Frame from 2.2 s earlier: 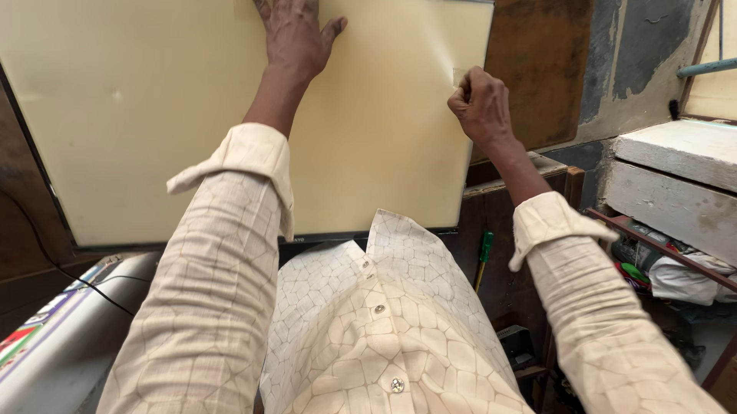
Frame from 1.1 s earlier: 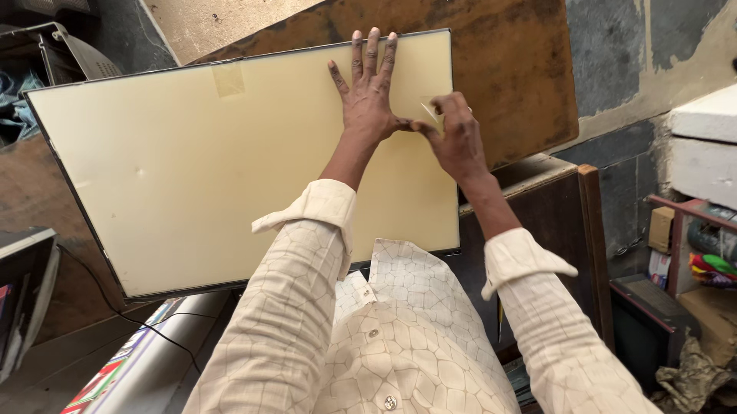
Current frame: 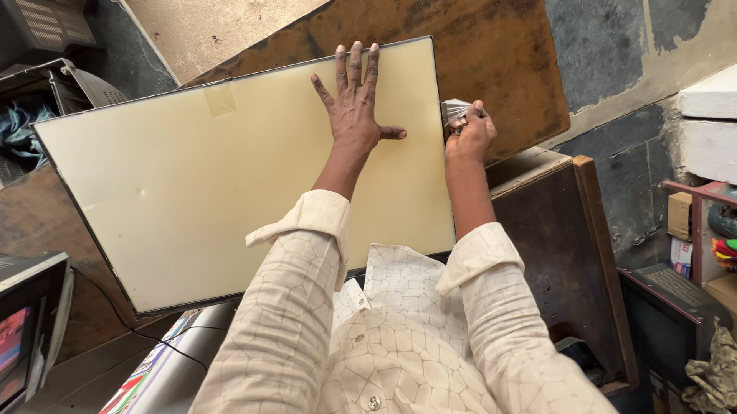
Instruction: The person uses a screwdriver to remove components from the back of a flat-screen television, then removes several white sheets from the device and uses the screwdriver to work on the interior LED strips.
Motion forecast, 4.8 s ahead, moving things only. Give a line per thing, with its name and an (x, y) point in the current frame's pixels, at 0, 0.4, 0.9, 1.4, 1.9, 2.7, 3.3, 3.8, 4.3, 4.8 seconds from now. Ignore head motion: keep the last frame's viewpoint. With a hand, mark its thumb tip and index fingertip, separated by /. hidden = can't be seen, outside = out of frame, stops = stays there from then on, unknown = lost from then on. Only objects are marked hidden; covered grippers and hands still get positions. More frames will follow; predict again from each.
strip of clear tape: (455, 110) (453, 107) (468, 72) (411, 84) (230, 143) hidden hidden hidden hidden hidden
left hand: (406, 146)/(370, 47) (407, 145)/(372, 46) (408, 147)/(374, 48) (384, 100)/(363, 77) (249, 146)/(255, 151) (92, 225)/(64, 231) (101, 217)/(68, 226) stops
right hand: (480, 100)/(474, 106) (468, 89)/(472, 100) (498, 47)/(515, 33) (425, 69)/(416, 69) (217, 144)/(202, 138) (170, 121)/(170, 96) (180, 120)/(178, 98) (184, 116)/(184, 97) (185, 94)/(172, 86) (180, 114)/(180, 112)

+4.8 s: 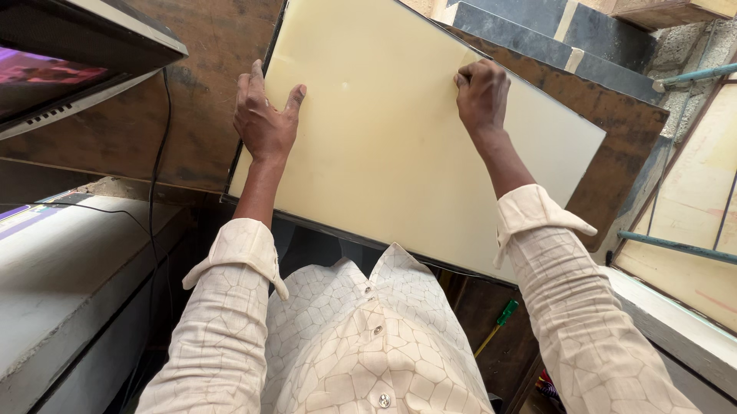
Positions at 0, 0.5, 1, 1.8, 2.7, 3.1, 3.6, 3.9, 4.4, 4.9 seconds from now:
left hand: (306, 88)/(255, 64) (309, 90)/(256, 66) (307, 94)/(254, 68) (359, 116)/(361, 105) (283, 97)/(265, 83) (306, 102)/(271, 72) (307, 102)/(274, 76) (308, 101)/(273, 76) (307, 101)/(277, 77) (305, 100)/(277, 70)
right hand: (458, 76)/(461, 76) (473, 71)/(476, 75) (528, 46)/(529, 48) (478, 75)/(489, 39) (513, 11)/outside (476, 55)/(477, 28) (470, 54)/(474, 28) (477, 52)/(473, 28) (471, 54)/(473, 27) (469, 62)/(476, 56)

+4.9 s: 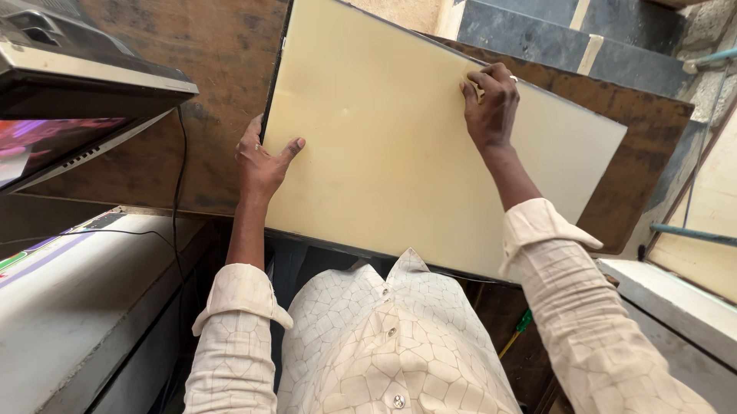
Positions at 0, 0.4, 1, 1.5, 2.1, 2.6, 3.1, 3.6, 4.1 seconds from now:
strip of clear tape: (474, 78) (466, 69) (474, 65) (468, 60) (469, 62) (476, 63) (533, 31) (651, 178) (608, 251)
left hand: (303, 140)/(275, 115) (304, 138)/(275, 110) (305, 139)/(278, 114) (305, 137)/(275, 108) (305, 140)/(275, 107) (309, 140)/(278, 104) (307, 149)/(276, 111) (283, 209)/(262, 179) (438, 277)/(463, 247)
right hand: (463, 85)/(469, 79) (465, 73)/(470, 75) (478, 63)/(481, 66) (466, 67)/(474, 68) (475, 57)/(482, 65) (480, 48)/(490, 52) (561, 35)/(554, 45) (685, 166)/(662, 174) (647, 233)/(623, 242)

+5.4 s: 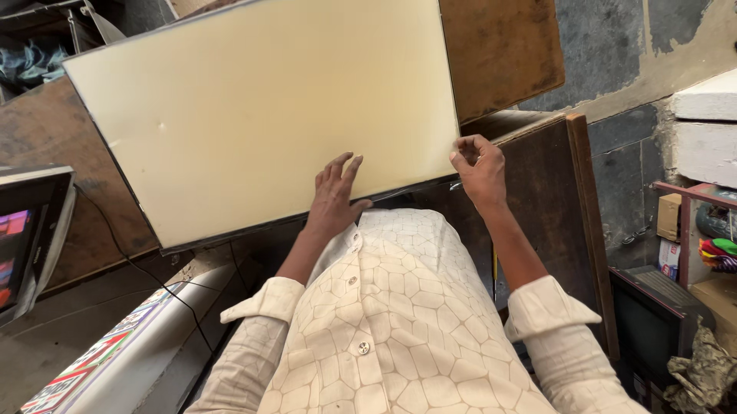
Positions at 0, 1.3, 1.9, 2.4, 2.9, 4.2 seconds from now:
left hand: (369, 205)/(360, 156) (345, 160)/(345, 173) (347, 159)/(345, 172) (346, 159)/(344, 176) (347, 160)/(344, 177) (361, 168)/(354, 179)
right hand: (452, 153)/(455, 146) (442, 153)/(457, 134) (442, 151)/(458, 129) (442, 150)/(454, 127) (444, 151)/(455, 129) (456, 135)/(452, 121)

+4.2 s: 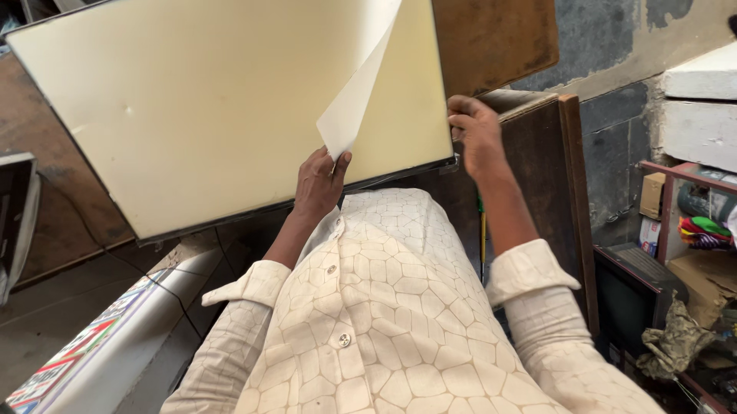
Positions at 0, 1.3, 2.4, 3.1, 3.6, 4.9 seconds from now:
stack of white diffuser sheets: (253, 98) (237, 72) (259, 71) (273, 46) (319, 77) (535, 247)
left hand: (349, 152)/(342, 164) (223, 146)/(239, 127) (332, 193)/(327, 170) (122, 196)/(129, 178) (97, 176)/(103, 164) (470, 184)/(467, 168)
right hand: (451, 116)/(447, 101) outside (404, 65)/(401, 30) (401, 61)/(379, 17) (497, 143)/(490, 94) (561, 348)/(572, 345)

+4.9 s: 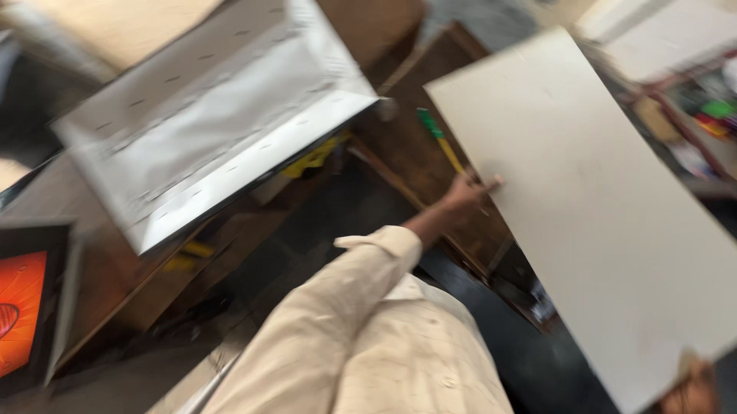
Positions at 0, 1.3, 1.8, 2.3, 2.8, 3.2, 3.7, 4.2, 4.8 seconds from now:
stack of white diffuser sheets: (599, 219) (601, 258) (584, 245) (590, 249) (421, 203) stops
green and yellow screwdriver: (442, 140) (442, 140) (442, 140) (462, 176) (446, 171) (421, 204) (245, 201) (285, 166) (283, 123)
left hand: (501, 180)/(496, 170) (463, 211)/(449, 204) (453, 182)/(458, 170) (465, 171)/(463, 162) (445, 191)/(436, 186) (422, 228)/(414, 225) (216, 228)/(213, 221) (223, 195)/(227, 187) (280, 149)/(273, 122)
right hand: (701, 329)/(717, 324) (647, 394)/(673, 381) (641, 390)/(665, 369) (648, 389)/(674, 391) (672, 381)/(699, 388) (511, 278)/(515, 261) (225, 218)/(228, 203) (261, 169)/(269, 170) (265, 124)/(269, 123)

